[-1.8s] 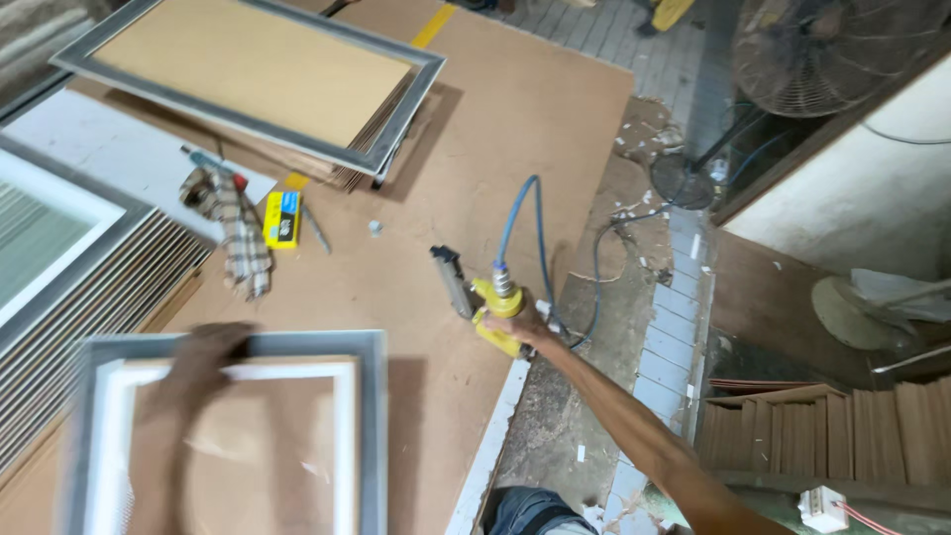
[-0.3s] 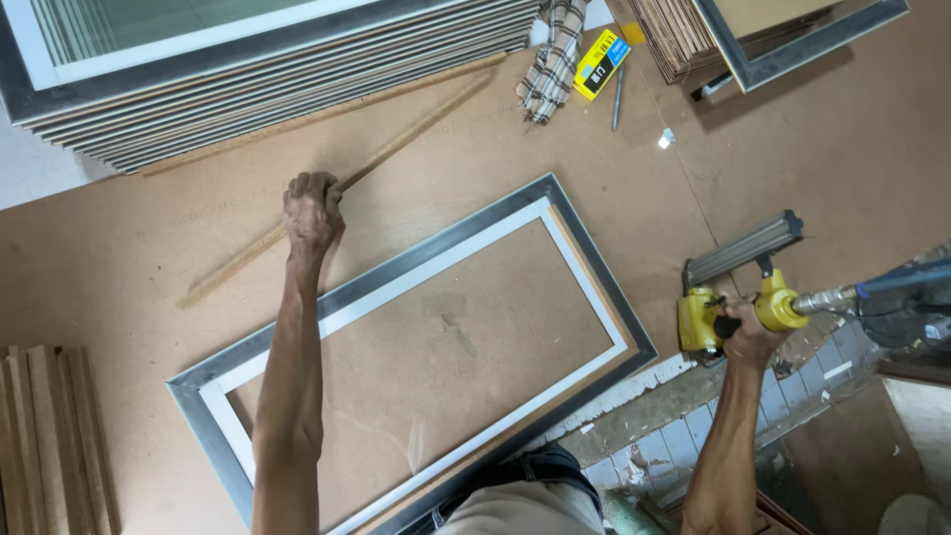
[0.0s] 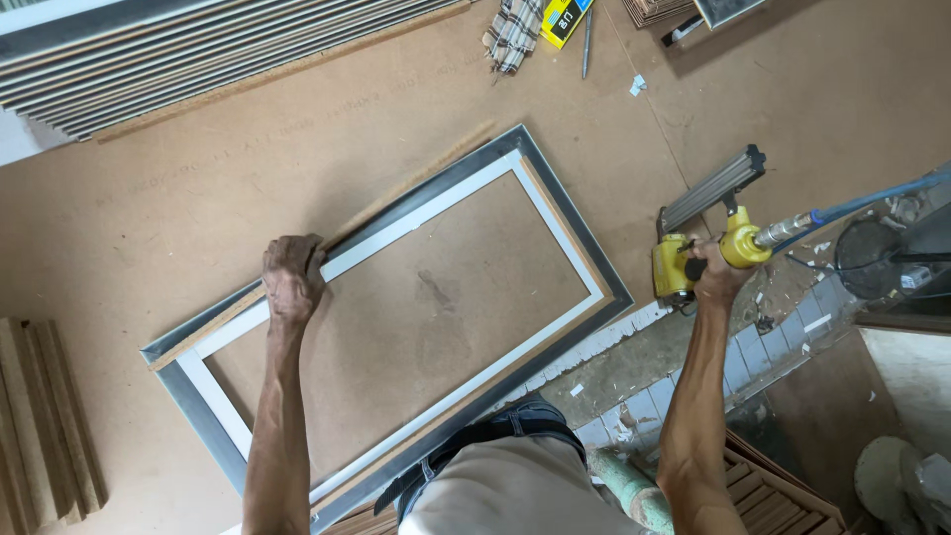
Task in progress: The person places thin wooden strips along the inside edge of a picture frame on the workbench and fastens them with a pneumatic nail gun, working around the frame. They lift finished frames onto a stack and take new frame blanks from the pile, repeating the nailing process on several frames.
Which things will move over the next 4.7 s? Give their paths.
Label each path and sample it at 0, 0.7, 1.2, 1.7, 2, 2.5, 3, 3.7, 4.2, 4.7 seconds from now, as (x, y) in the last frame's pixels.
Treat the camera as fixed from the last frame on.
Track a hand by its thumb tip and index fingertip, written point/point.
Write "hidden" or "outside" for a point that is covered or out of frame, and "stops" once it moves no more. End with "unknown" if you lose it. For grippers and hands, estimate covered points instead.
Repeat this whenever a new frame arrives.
yellow pneumatic nail gun: (707, 238) (707, 237) (668, 223) (545, 202) (545, 199) (537, 210) (542, 207) (543, 201) (542, 203) (460, 241)
long thin wooden strip: (327, 245) (346, 249) (348, 257) (343, 272) (342, 272) (343, 271) (343, 272) (340, 274) (341, 274) (348, 254)
left hand: (320, 251)/(319, 238) (348, 256)/(344, 242) (455, 196)/(450, 183) (458, 200)/(457, 192) (461, 202)/(459, 194) (464, 202)/(461, 194) (448, 209)/(449, 199) (451, 211)/(448, 203) (452, 209)/(449, 203) (372, 248)/(368, 237)
right hand: (705, 239)/(724, 231) (703, 239)/(716, 236) (675, 245)/(691, 225) (552, 221)/(557, 214) (551, 215)/(557, 218) (545, 235)/(548, 232) (554, 227)/(558, 219) (552, 223)/(557, 220) (554, 229)/(559, 222) (470, 269)/(471, 268)

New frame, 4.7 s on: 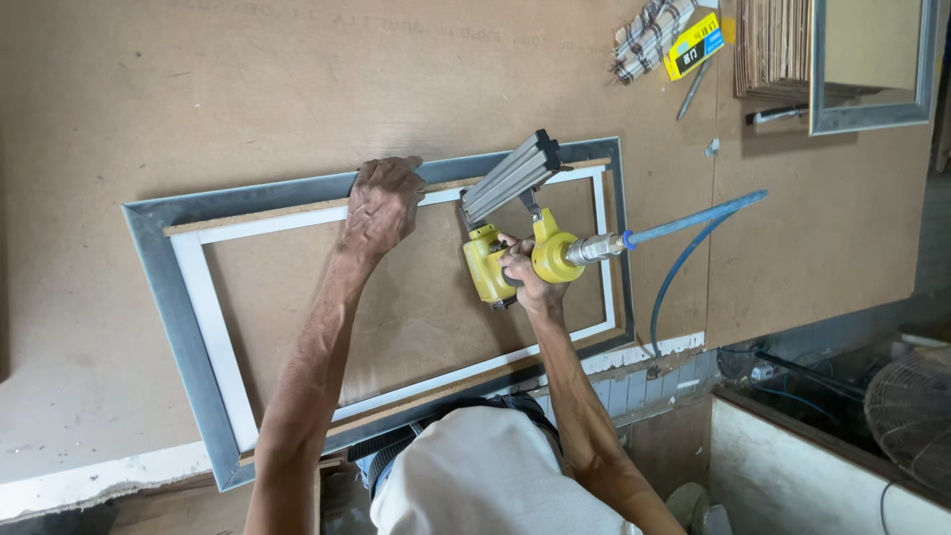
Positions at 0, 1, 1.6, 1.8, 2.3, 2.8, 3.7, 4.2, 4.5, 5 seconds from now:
yellow pneumatic nail gun: (516, 230) (482, 246) (376, 252) (381, 257) (411, 264) (465, 242) (410, 235) (358, 202) (296, 185) (303, 186)
long thin wooden strip: (394, 193) (397, 189) (402, 189) (404, 188) (430, 175) stops
short wooden strip: hidden hidden hidden hidden hidden outside (220, 273) (235, 273) (242, 283) (243, 277)
left hand: (418, 196)/(419, 183) (328, 204)/(327, 185) (277, 220)/(284, 195) (280, 222)/(290, 198) (298, 210)/(307, 182) (28, 231)/(7, 214) (230, 289)/(212, 265) (242, 287)/(226, 275) (249, 291)/(231, 279) (254, 292)/(238, 278)
right hand: (513, 260)/(516, 261) (480, 277)/(486, 269) (375, 280)/(383, 271) (383, 290)/(394, 274) (417, 298)/(420, 289) (466, 255)/(480, 238) (417, 262)/(423, 253) (380, 234)/(391, 234) (334, 212)/(342, 210) (345, 213)/(349, 211)

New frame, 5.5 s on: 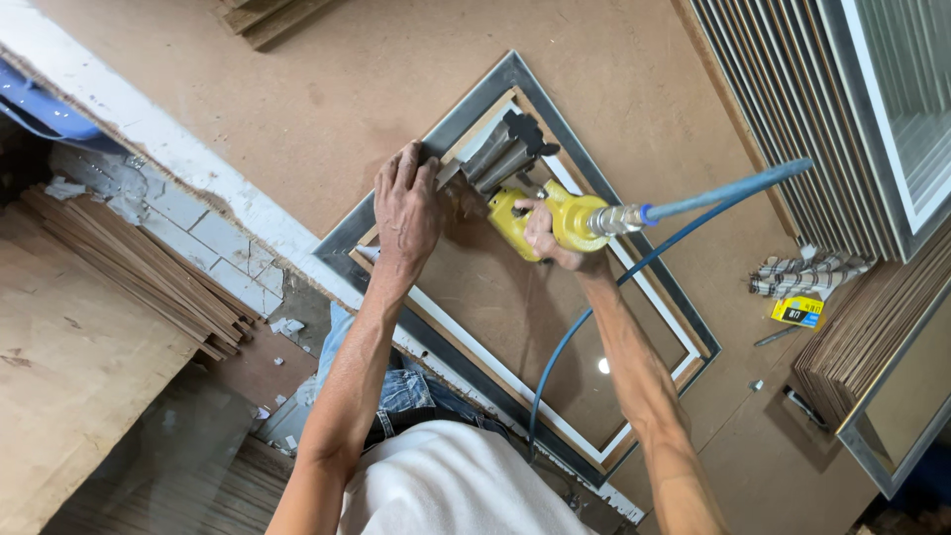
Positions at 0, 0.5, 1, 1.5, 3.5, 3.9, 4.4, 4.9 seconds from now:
yellow pneumatic nail gun: (535, 196) (482, 228) (487, 229) (603, 326) hidden hidden hidden (688, 485)
grey and white picture frame: (520, 276) (520, 276) (520, 276) (540, 283) hidden hidden hidden hidden
long thin wooden strip: (617, 241) (617, 241) (617, 241) (617, 241) hidden outside outside hidden
left hand: (428, 193)/(428, 163) (400, 217)/(389, 198) (405, 220)/(390, 204) (376, 228)/(375, 214) unknown
right hand: (534, 238)/(544, 237) (485, 266)/(497, 274) (492, 273)/(501, 272) (598, 351)/(606, 350) unknown

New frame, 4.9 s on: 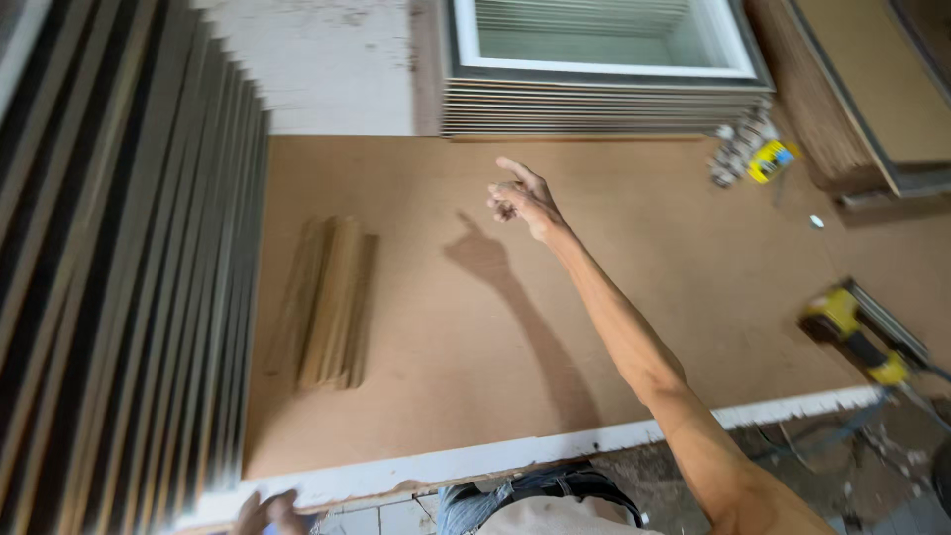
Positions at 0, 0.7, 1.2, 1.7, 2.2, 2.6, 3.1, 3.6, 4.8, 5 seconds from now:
bundle of long wooden strips: outside outside outside outside outside outside outside outside outside (358, 514)
left hand: (284, 471)/(270, 457) (579, 355)/(578, 346) (584, 339)/(586, 328) (545, 430)/(538, 422) outside outside outside outside outside outside
right hand: (494, 187)/(498, 159) (763, 101)/(763, 97) (746, 80)/(753, 98) (582, 324)/(576, 311) (479, 504)/(469, 498) outside outside outside outside outside

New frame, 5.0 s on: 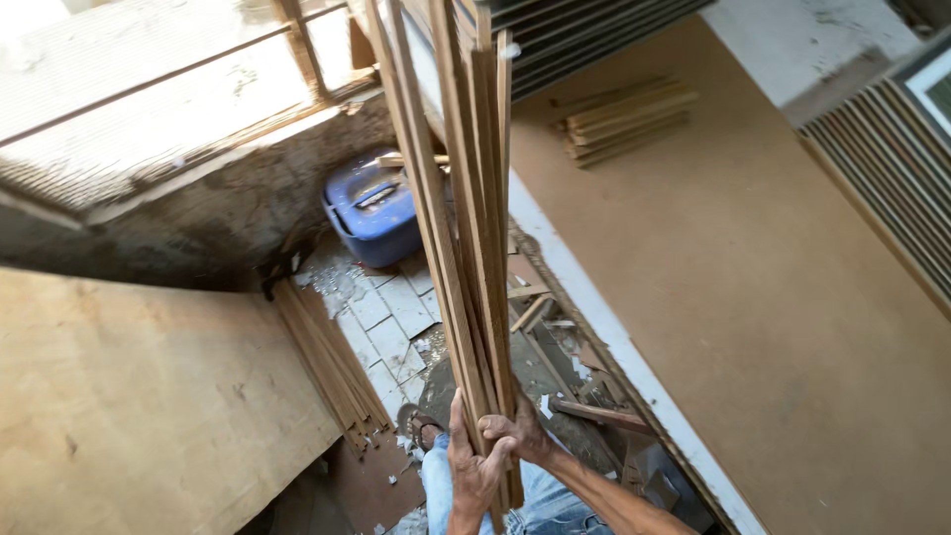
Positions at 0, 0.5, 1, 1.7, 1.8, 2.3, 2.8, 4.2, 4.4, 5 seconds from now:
bundle of long wooden strips: (464, 260) (455, 303) (860, 327) outside outside stops
grey and white picture frame: (933, 89) (933, 89) (933, 89) (933, 89) (933, 89) (933, 89) outside (853, 401) stops
long thin wooden strip: hidden hidden hidden hidden (916, 320) (916, 320) (916, 320) (916, 320) (915, 331) (834, 331)
left hand: (513, 445)/(456, 401) (573, 510)/(486, 457) (624, 451)/(666, 392) (788, 209)/(871, 180) (773, 233)/(845, 180) (815, 223)/(862, 143) (941, 98)/(921, 92) (774, 284)/(778, 277) (854, 308)/(863, 300) (767, 302)/(782, 302)
right hand: (487, 427)/(485, 379) (539, 501)/(516, 443) (773, 371)/(759, 326) outside outside outside outside outside outside outside

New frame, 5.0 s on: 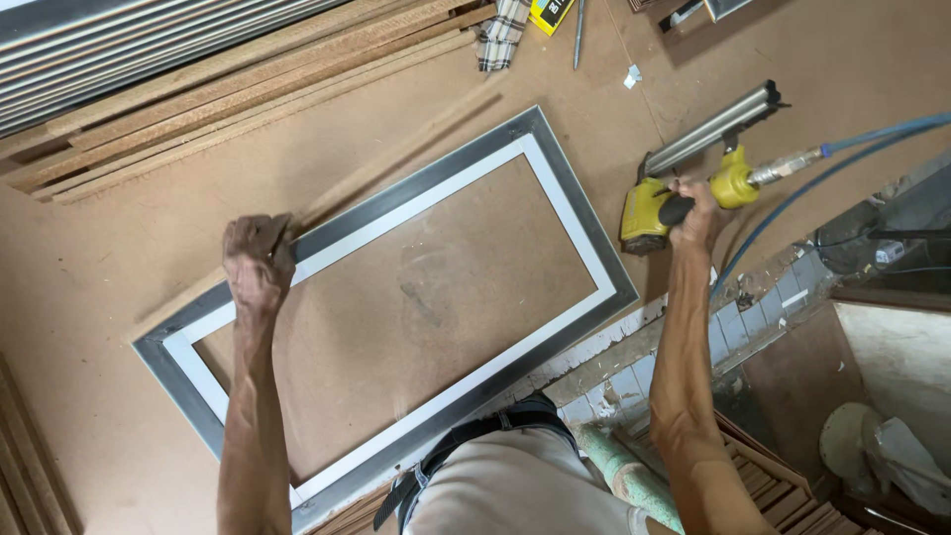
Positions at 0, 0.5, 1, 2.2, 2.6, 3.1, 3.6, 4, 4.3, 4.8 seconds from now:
yellow pneumatic nail gun: (689, 181) (686, 178) (665, 192) (543, 179) (549, 177) (523, 202) (532, 249) (559, 245) (446, 244) (432, 244)
long thin wooden strip: (327, 205) (351, 241) (361, 225) (338, 251) (335, 254) (337, 252) (346, 240) (343, 240) (351, 236) (353, 240)
left hand: (290, 231)/(290, 216) (330, 260)/(328, 242) (380, 225)/(366, 207) (451, 196)/(449, 184) (452, 195)/(449, 183) (453, 194)/(450, 179) (402, 213)/(400, 200) (382, 223)/(379, 209) (367, 233)/(365, 222) (373, 234)/(374, 224)
right hand: (691, 175)/(707, 168) (681, 172)/(699, 161) (675, 167)/(704, 138) (566, 202)/(572, 193) (572, 198)/(578, 191) (552, 226)/(558, 228) (561, 265)/(571, 264) (574, 263)/(583, 266) (482, 257)/(487, 249) (480, 257)/(485, 249)

